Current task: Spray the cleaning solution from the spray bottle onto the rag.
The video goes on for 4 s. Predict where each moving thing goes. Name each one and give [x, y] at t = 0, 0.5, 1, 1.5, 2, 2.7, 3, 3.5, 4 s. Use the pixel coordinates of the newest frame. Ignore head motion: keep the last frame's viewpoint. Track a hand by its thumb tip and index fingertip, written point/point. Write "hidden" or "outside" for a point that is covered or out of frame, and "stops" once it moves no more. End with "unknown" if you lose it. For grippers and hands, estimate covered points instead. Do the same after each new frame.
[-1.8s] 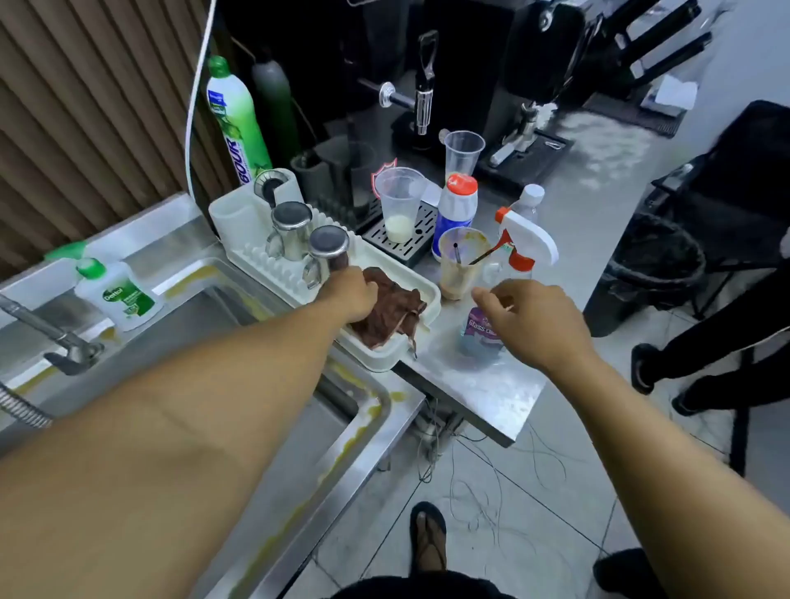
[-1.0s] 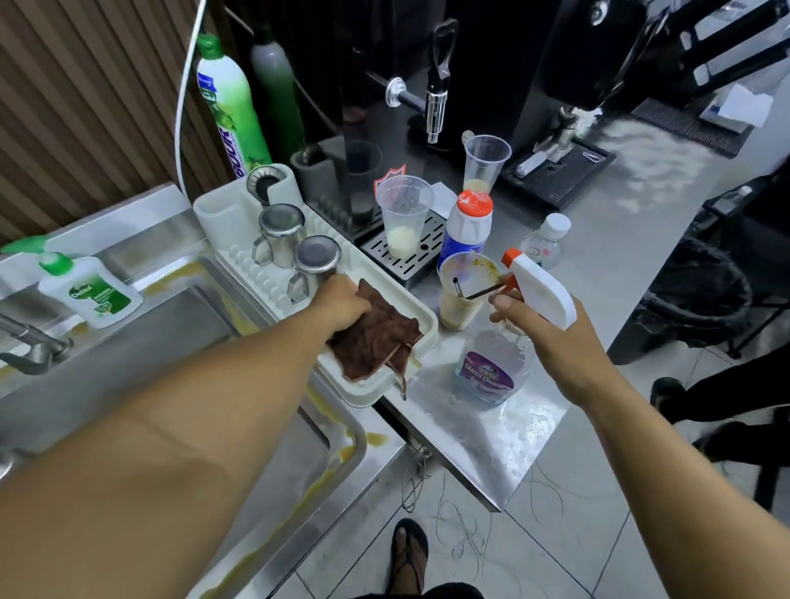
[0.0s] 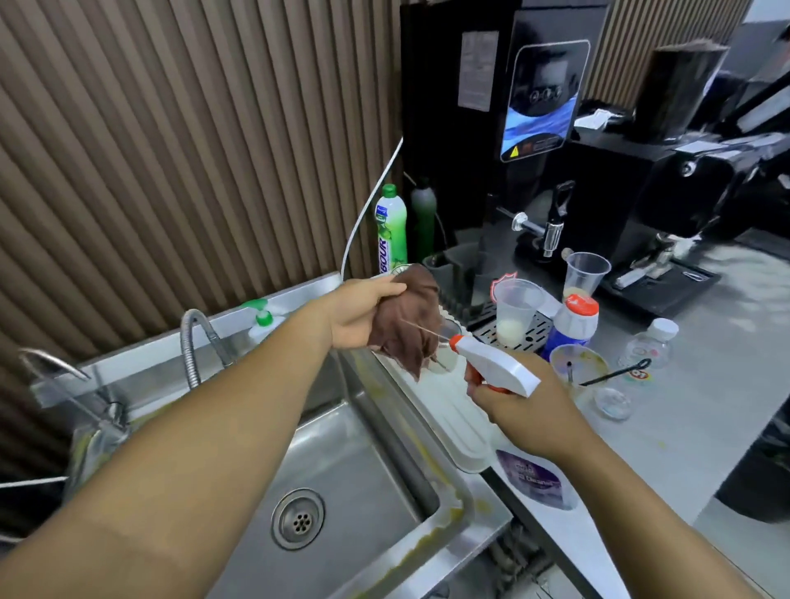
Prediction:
brown rag: [407, 319] [387, 305] [402, 283] [416, 260] [416, 268] [424, 263] [425, 264] [429, 275] [481, 276]
clear spray bottle with white and orange trigger: [523, 438] [509, 411] [534, 410] [561, 409] [570, 414] [571, 412] [573, 405] [560, 415] [637, 431]
left hand: [406, 291]/[423, 285] [373, 269]/[398, 271] [390, 247]/[415, 248] [396, 224]/[420, 231] [395, 226]/[422, 239] [404, 224]/[432, 234] [406, 224]/[435, 239] [417, 235]/[442, 247] [466, 235]/[492, 237]
right hand: [477, 391]/[472, 388] [473, 355]/[459, 340] [492, 357]/[486, 354] [507, 348]/[507, 349] [520, 346]/[523, 348] [516, 352]/[515, 353] [522, 342]/[518, 341] [505, 355]/[504, 355] [577, 359]/[570, 353]

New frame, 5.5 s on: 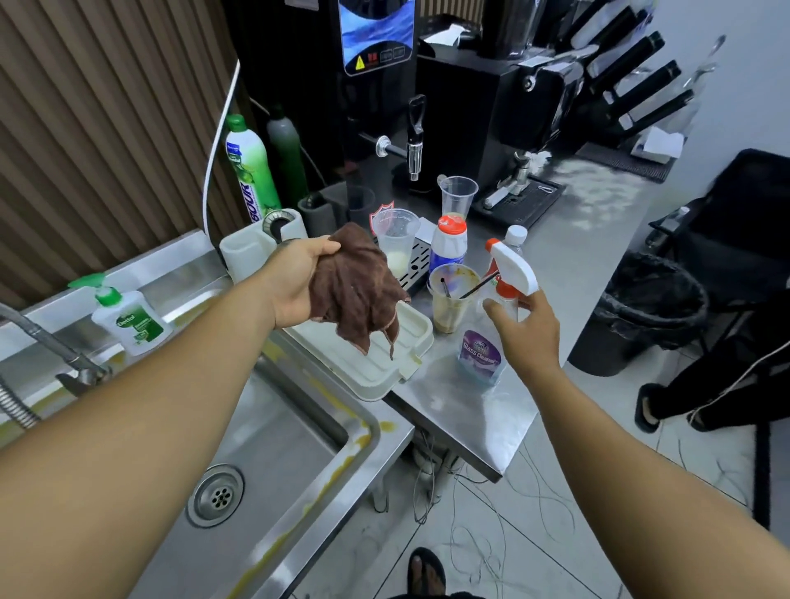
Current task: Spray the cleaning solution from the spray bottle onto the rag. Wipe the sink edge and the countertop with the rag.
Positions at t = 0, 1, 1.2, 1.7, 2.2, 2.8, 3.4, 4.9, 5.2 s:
brown rag: [355, 285] [37, 426] outside outside outside outside outside outside outside
clear spray bottle with white and orange trigger: [491, 324] [127, 594] [127, 594] hidden hidden hidden hidden hidden hidden
flexible ribbed metal faucet hose: [10, 358] [10, 358] [10, 358] [10, 358] outside [72, 242] [84, 255] [69, 267] [69, 267]
left hand: [338, 248]/[359, 243] outside/[21, 396] outside outside outside outside outside outside [30, 365]/[10, 331]
right hand: [490, 300]/[513, 287] [58, 325]/[40, 349] outside outside outside [88, 209]/[118, 262] [90, 257]/[122, 293] [78, 374]/[98, 375] [74, 374]/[97, 373]

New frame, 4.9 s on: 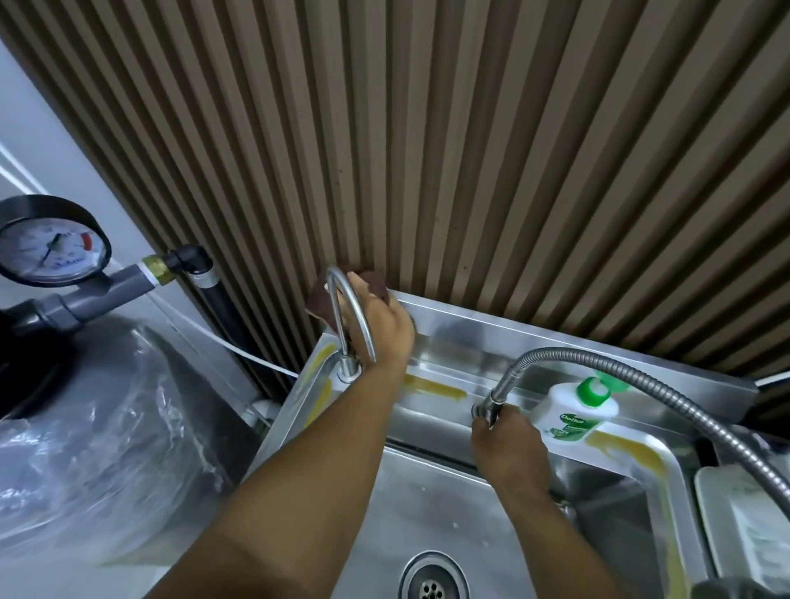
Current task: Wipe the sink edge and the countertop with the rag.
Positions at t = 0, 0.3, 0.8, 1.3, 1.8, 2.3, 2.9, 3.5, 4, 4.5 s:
brown rag: [342, 299] [453, 336] [444, 335] [370, 319] [374, 298] [342, 293] [395, 340] [438, 385] [416, 380] [411, 391]
left hand: [385, 291]/[348, 275] [473, 381]/[486, 329] [469, 381]/[477, 323] [393, 321]/[359, 307] [392, 297]/[358, 285] [372, 287]/[338, 273] [413, 352]/[395, 313] [403, 355]/[434, 358] [456, 420]/[444, 375] [408, 427]/[438, 388]

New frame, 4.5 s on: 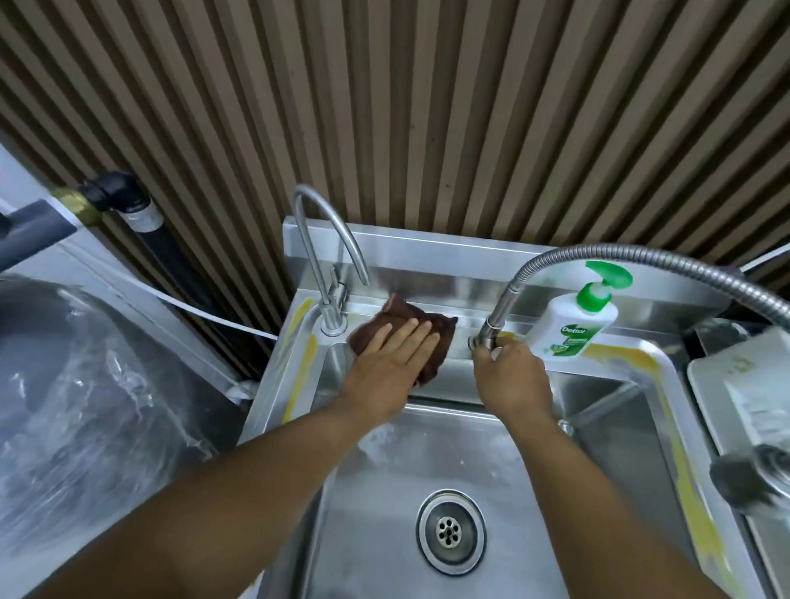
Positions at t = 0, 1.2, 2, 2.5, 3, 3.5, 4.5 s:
brown rag: [402, 335] [359, 327] [413, 330] [396, 328] [389, 333] [428, 335] [412, 337]
left hand: [405, 372]/[431, 327] [387, 340]/[370, 300] [441, 361]/[437, 318] [429, 328]/[395, 304] [423, 349]/[386, 316] [467, 354]/[449, 320] [418, 363]/[433, 331]

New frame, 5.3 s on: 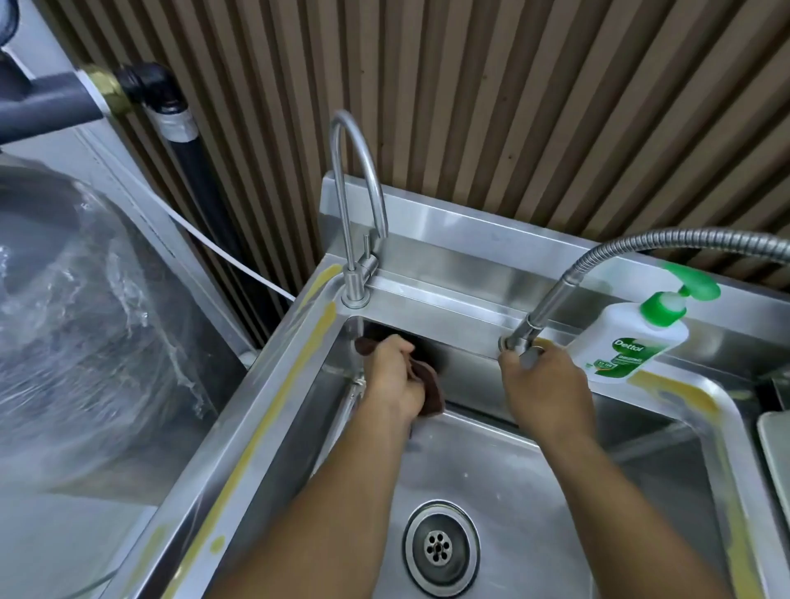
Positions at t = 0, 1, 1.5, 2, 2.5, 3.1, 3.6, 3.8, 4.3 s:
brown rag: [413, 377] [438, 369] [436, 362] [404, 350] [297, 251] [297, 321] [331, 296] [324, 307] [319, 304]
left hand: [411, 356]/[400, 351] [408, 356]/[404, 342] [410, 347]/[408, 331] [381, 341]/[371, 326] [339, 271]/[329, 225] [360, 372]/[319, 298] [381, 334]/[335, 255] [371, 363]/[329, 287] [347, 335]/[337, 293]
right hand: [511, 345]/[516, 356] [514, 351]/[515, 367] [513, 350]/[514, 364] [514, 351]/[511, 364] [381, 334]/[424, 288] [361, 368]/[397, 289] [369, 372]/[394, 290] [371, 373]/[396, 289] [392, 372]/[397, 292]

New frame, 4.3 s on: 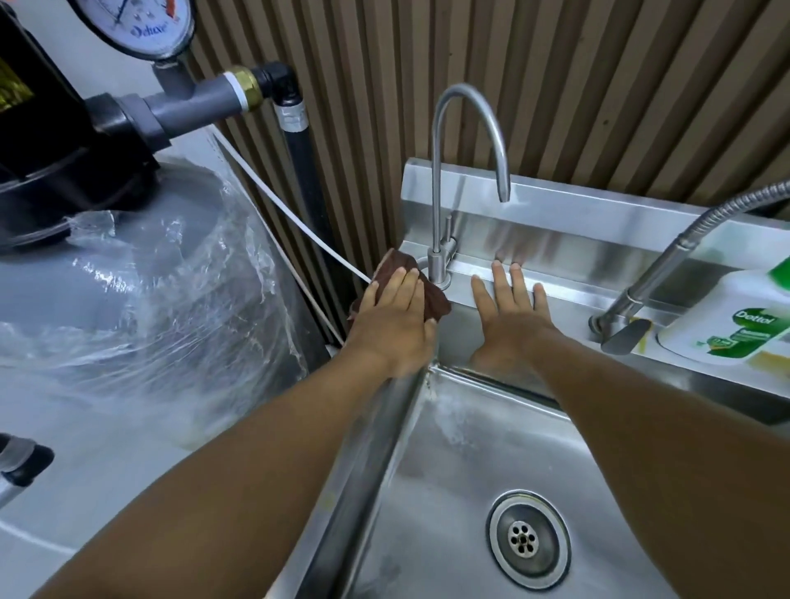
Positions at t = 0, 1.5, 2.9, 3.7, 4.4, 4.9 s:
brown rag: [401, 287] [364, 374] [407, 290] [417, 279] [389, 313] [381, 341]
left hand: [431, 316]/[417, 277] [380, 422]/[373, 373] [425, 322]/[410, 275] [437, 301]/[412, 250] [421, 374]/[427, 330] unknown
right hand: [474, 354]/[476, 274] [479, 353]/[478, 276] [480, 351]/[478, 276] [473, 354]/[478, 274] [481, 326]/[476, 279] [473, 317]/[474, 279]

